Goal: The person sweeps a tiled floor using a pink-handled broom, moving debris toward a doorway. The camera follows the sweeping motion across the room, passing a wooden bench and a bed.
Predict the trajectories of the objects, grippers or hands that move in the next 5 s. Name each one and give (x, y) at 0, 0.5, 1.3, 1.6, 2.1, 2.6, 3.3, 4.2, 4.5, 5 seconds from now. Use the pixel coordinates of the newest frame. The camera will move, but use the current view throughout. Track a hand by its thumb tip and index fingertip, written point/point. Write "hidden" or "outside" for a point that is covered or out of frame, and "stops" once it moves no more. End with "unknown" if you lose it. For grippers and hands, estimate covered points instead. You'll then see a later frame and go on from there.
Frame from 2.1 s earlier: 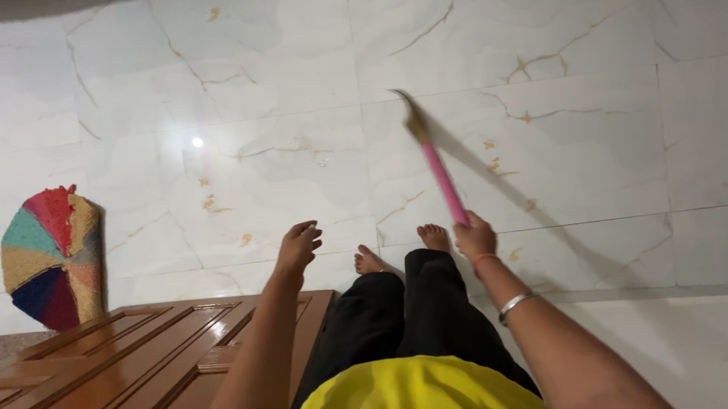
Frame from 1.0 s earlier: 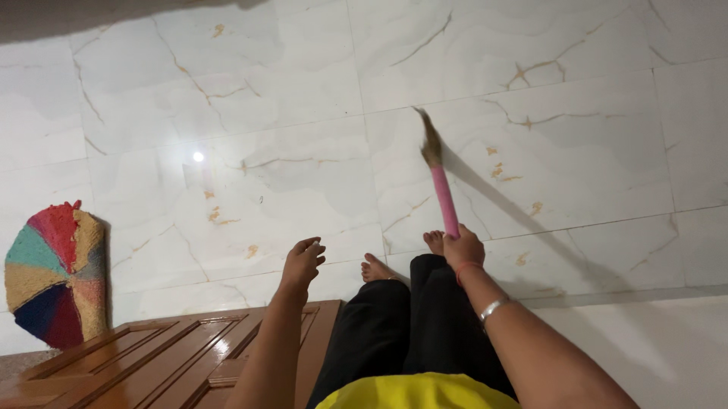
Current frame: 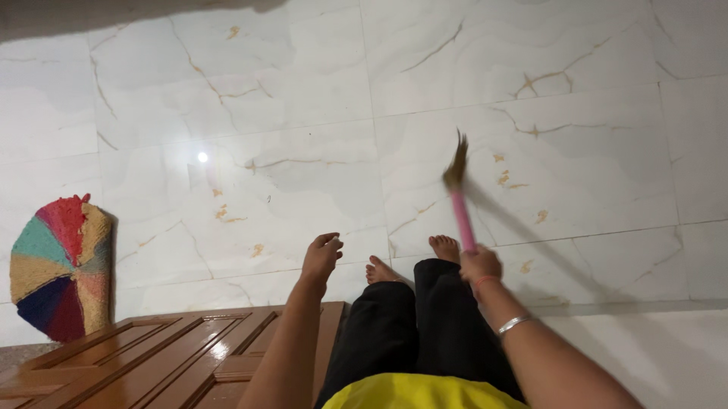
pink-handled grass broom: (458, 199) (355, 197) (502, 157) (438, 147) (554, 96) (486, 123) (545, 83) (410, 108) (510, 92) (448, 104)
left hand: (337, 242)/(338, 236) (321, 246)/(322, 242) (371, 203)/(368, 199) (407, 174)/(401, 171) (406, 168)/(400, 167) (391, 170)/(386, 170) (408, 172)/(404, 172) (375, 169)/(375, 169) (374, 169)/(374, 168) (376, 173)/(376, 175)
right hand: (467, 251)/(463, 251) (405, 250)/(407, 239) (515, 207)/(510, 209) (482, 187)/(479, 187) (573, 169)/(568, 165) (513, 178)/(508, 179) (583, 155)/(581, 148) (484, 170)/(486, 158) (546, 167)/(549, 163) (479, 167)/(478, 162)

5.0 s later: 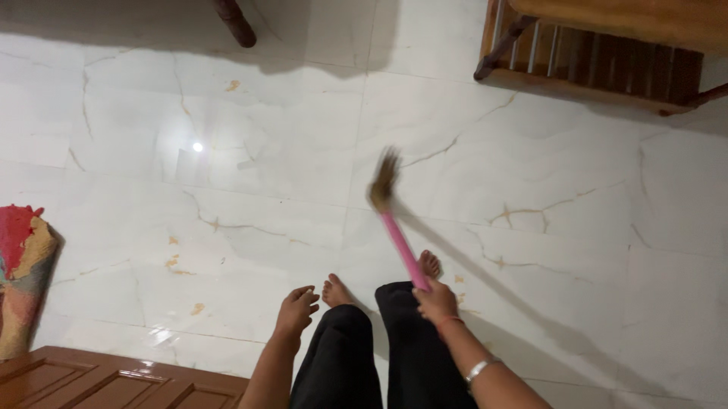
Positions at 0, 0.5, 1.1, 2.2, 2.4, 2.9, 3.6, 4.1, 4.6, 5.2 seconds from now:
pink-handled grass broom: (390, 222) (442, 191) (432, 193) (435, 116) (411, 128) (508, 59) (434, 91) (400, 63) (447, 26) outside
left hand: (309, 292)/(313, 288) (353, 271)/(353, 265) (370, 259)/(367, 255) (351, 206)/(350, 205) (372, 182)/(369, 182) (430, 162)/(423, 164) (406, 139)/(401, 144) (369, 139)/(367, 145) (375, 107)/(372, 115) (383, 45)/(377, 55)
right hand: (415, 290)/(416, 282) (492, 275)/(495, 260) (466, 258)/(462, 251) (462, 165)/(457, 164) (460, 159)/(460, 163) (550, 123)/(544, 120) (489, 132)/(481, 132) (485, 86)/(481, 83) (478, 64)/(474, 64) outside

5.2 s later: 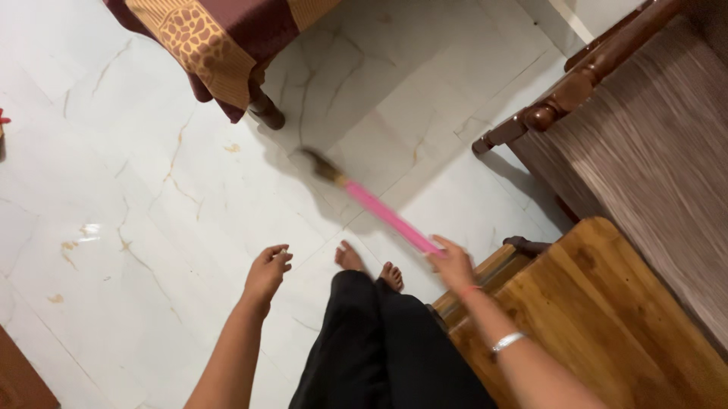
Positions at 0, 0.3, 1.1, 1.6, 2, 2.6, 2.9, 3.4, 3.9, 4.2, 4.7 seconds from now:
pink-handled grass broom: (359, 194) (481, 130) (358, 110) (473, 60) (436, 44) outside (500, 22) outside outside (495, 15) (449, 31)
left hand: (285, 255)/(287, 247) (292, 215)/(293, 212) (321, 133)/(319, 135) (357, 101)/(353, 105) (368, 89)/(363, 93) (405, 75)/(399, 79) (401, 78)/(397, 84) (414, 74)/(409, 78) (420, 64)/(411, 69) (425, 60)/(416, 65) (411, 75)/(403, 81)
right hand: (428, 253)/(434, 234) (489, 187)/(498, 181) (424, 135)/(425, 125) (455, 97)/(457, 100) (452, 96)/(452, 96) (558, 60)/(561, 50) (582, 47)/(571, 30) (568, 24)/(563, 18) (581, 32)/(581, 16) (526, 47)/(523, 44) (528, 47)/(521, 32)

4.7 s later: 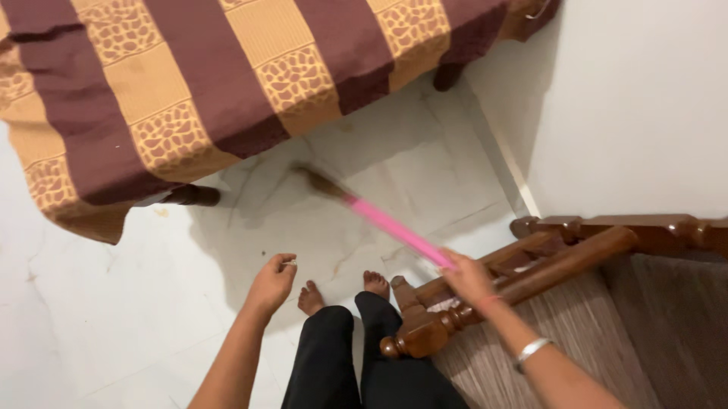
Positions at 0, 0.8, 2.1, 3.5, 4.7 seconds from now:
pink-handled grass broom: (367, 211) (338, 194) (343, 240) (204, 261) (140, 306)
left hand: (292, 265)/(292, 257) (262, 286)/(262, 280) (301, 287)/(302, 276) (135, 392)/(141, 382) outside
right hand: (439, 265)/(439, 243) (377, 245)/(379, 234) (376, 297)/(376, 279) (258, 311)/(261, 292) (165, 332)/(173, 331)

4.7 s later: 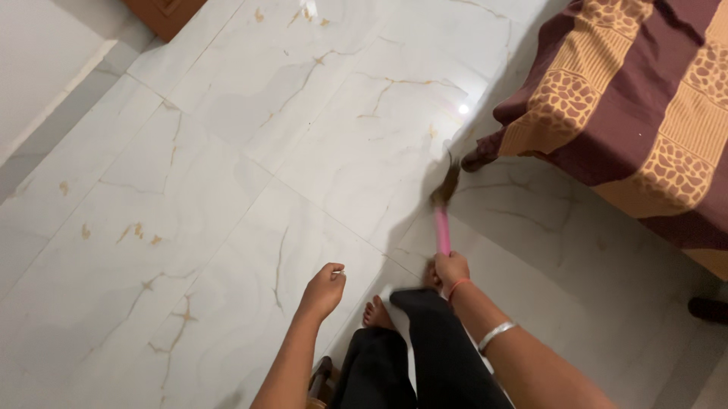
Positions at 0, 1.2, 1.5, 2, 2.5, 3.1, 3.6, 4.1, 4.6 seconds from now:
pink-handled grass broom: (441, 217) (391, 198) (432, 212) (413, 101) (371, 162) (313, 125) (318, 105) (306, 30) (274, 74)
left hand: (341, 275)/(340, 269) (385, 222)/(379, 218) (378, 245)/(370, 243) (369, 237)/(363, 234) (335, 224)/(331, 223) (270, 194)/(270, 195) (272, 180)/(270, 180) (308, 125)/(304, 128) (285, 98)/(274, 110)
right hand: (436, 255)/(433, 257) (472, 212)/(466, 197) (494, 201)/(486, 197) (475, 133)/(475, 132) (427, 164)/(423, 162) (382, 157)/(377, 145) (369, 108)/(365, 108) (377, 63)/(382, 56) (352, 77)/(350, 74)

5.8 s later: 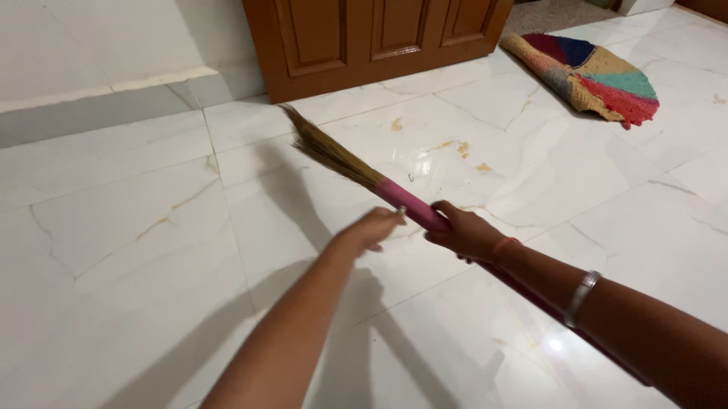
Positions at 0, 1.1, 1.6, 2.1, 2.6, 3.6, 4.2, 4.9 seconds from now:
pink-handled grass broom: (405, 201) (383, 192) (319, 208) (304, 190) (341, 165) (413, 185) (354, 304) (432, 222)
left hand: (401, 211)/(402, 224) (264, 222)/(266, 200) (228, 233)/(224, 218) (241, 226)/(233, 198) (240, 234)/(237, 213) (258, 220)/(240, 184) (283, 226)/(281, 190) (295, 225)/(298, 198)
right hand: (423, 236)/(428, 213) (391, 218)/(396, 193) (324, 228)/(326, 202) (310, 225)/(320, 194) (348, 185)/(353, 180) (436, 211)/(430, 192) (407, 338)/(401, 314) (455, 269)/(455, 243)

